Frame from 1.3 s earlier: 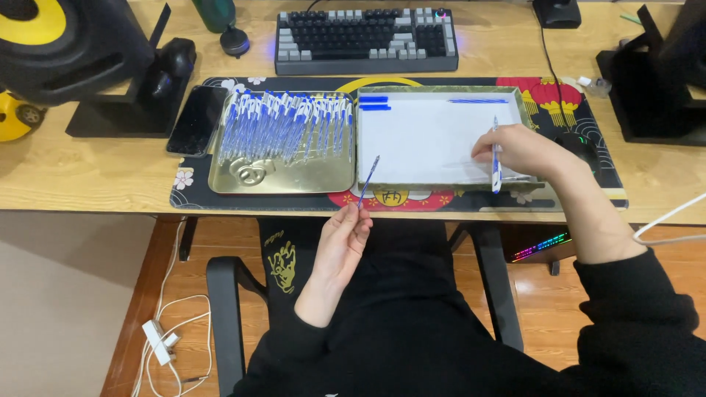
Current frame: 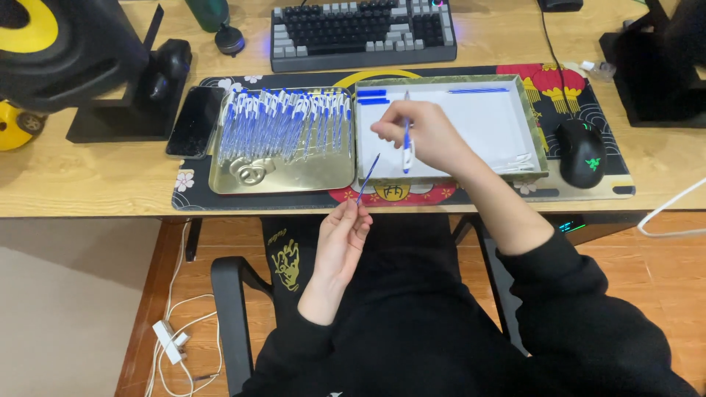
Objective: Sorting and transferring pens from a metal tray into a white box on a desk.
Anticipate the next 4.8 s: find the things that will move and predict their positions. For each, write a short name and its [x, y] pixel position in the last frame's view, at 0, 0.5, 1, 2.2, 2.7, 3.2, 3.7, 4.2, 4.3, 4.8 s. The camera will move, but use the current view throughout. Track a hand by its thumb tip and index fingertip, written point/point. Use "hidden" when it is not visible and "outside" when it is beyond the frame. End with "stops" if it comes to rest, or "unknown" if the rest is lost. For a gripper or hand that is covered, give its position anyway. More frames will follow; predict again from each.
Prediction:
blue and white pen: [407, 135] [377, 165] [385, 179] [479, 99] [449, 180] [453, 191] stops
thin blue pen refill: [367, 179] [358, 176] [350, 172] [470, 90] hidden hidden hidden hidden hidden hidden
left hand: [351, 203]/[359, 202] [342, 201]/[351, 200] [341, 201]/[349, 200] [345, 198]/[346, 186] [337, 203]/[342, 190] [338, 202]/[342, 193] [337, 205]/[340, 201] [313, 179]/[312, 175] [298, 162]/[297, 157] [337, 147]/[333, 141]
right hand: [375, 125]/[376, 128] [359, 160]/[359, 159] [352, 160]/[339, 150] [482, 90]/[484, 87] [427, 177]/[429, 169] [432, 189]/[436, 183] [430, 194]/[436, 187] [433, 196]/[436, 189] [432, 195]/[435, 188] [430, 199]/[433, 183]

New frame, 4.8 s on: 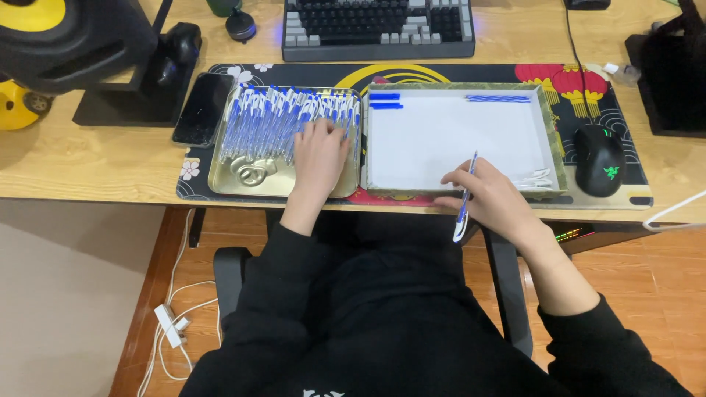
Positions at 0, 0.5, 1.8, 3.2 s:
blue and white pen: [466, 197] [473, 198] [435, 245] [439, 260]
blue and white pen: hidden [329, 116] [407, 225] [378, 218]
left hand: [346, 141]/[343, 135] [331, 142]/[323, 142] [407, 236]/[406, 217] [371, 223]/[367, 207]
right hand: [440, 200]/[443, 184] [443, 192]/[447, 177] [390, 227]/[395, 215] [385, 230]/[381, 225]

